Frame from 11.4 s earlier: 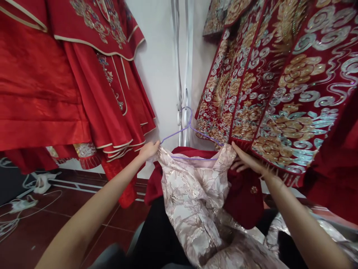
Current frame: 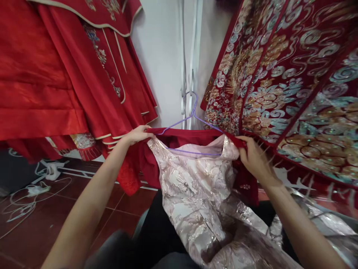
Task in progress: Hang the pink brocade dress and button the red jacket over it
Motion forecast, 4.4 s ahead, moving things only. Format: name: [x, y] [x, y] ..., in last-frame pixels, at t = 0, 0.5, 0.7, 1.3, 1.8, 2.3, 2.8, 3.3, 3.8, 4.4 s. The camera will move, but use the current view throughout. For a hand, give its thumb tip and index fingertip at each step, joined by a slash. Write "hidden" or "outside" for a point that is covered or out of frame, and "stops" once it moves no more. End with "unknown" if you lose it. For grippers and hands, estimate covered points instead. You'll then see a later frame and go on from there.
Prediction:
red jacket with flower clasps: [190, 137] [203, 146] [204, 143] [209, 142] [207, 153] [200, 163] [198, 169] [198, 172] [198, 172] [198, 167]
left hand: [157, 137]/[156, 133] [181, 158]/[178, 155] [185, 155]/[184, 151] [179, 153]/[175, 155] [181, 162]/[175, 154] [192, 167]/[184, 152] [188, 161]/[183, 156] [190, 164]/[191, 159] [191, 162]/[193, 162] [180, 166]/[185, 165]
right hand: [242, 147]/[238, 138] [204, 164]/[208, 159] [212, 167]/[216, 159] [222, 175]/[225, 182] [207, 163]/[218, 155] [200, 159]/[201, 155] [194, 162]/[193, 159] [195, 159]/[194, 156] [194, 158]/[196, 154] [186, 190]/[195, 167]

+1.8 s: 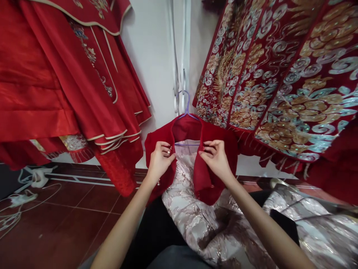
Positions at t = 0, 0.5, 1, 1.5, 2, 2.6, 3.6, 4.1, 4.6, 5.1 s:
red jacket with flower clasps: [199, 146] [193, 154] [192, 161] [192, 163] [192, 163] [191, 158] stops
left hand: [176, 155]/[170, 149] [186, 159]/[179, 146] [182, 154]/[178, 150] [185, 156]/[185, 152] [186, 155]/[187, 154] [175, 159]/[180, 158] [165, 172]/[166, 168] [168, 167]/[166, 161] [170, 169]/[171, 160] [170, 164]/[169, 161]
right hand: [199, 154]/[208, 146] [193, 151]/[194, 148] [188, 154]/[187, 152] [188, 151]/[187, 149] [188, 150]/[189, 147] [182, 179]/[189, 158] [175, 168]/[175, 162] [171, 166]/[172, 162] [174, 165]/[174, 161] [173, 163]/[171, 159]

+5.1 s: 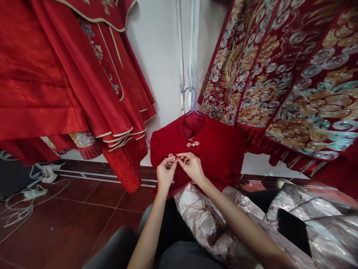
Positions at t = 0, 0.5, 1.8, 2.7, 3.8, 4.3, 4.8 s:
left hand: [176, 161]/[175, 158] [174, 161]/[175, 158] [177, 185]/[174, 180] [173, 184]/[173, 180] [160, 181]/[159, 178] [175, 185]/[175, 182] [175, 183]/[173, 183]
right hand: [179, 160]/[177, 156] [179, 159]/[177, 157] [184, 187]/[185, 183] [178, 180]/[177, 179] [189, 170]/[189, 172] [179, 185]/[180, 182] [179, 182]/[181, 182]

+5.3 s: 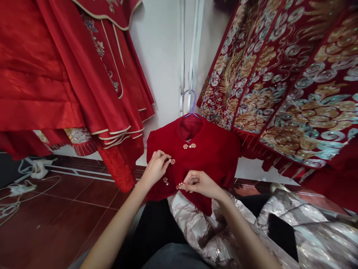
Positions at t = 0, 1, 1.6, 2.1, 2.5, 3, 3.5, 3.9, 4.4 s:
red jacket with flower clasps: [194, 160] [194, 160] [194, 161] [194, 161] [196, 162] [194, 132] [196, 132] [194, 138] [178, 145]
pink brocade dress: [210, 232] [210, 232] [210, 232] [210, 232] [210, 232] [210, 232] [210, 232] [210, 232] [200, 206]
left hand: [171, 161]/[173, 158] [173, 158]/[173, 157] [192, 147]/[190, 146] [191, 148]/[191, 151] [181, 150]/[181, 155] [170, 138]/[170, 140] [171, 130]/[165, 138] [159, 123]/[161, 135] [154, 147]/[160, 153]
right hand: [182, 188]/[187, 185] [178, 192]/[183, 188] [200, 189]/[197, 186] [215, 164]/[213, 162] [180, 144]/[192, 137] [216, 147]/[221, 135] [223, 130]/[230, 127] [225, 121]/[222, 131] [230, 139]/[228, 138]

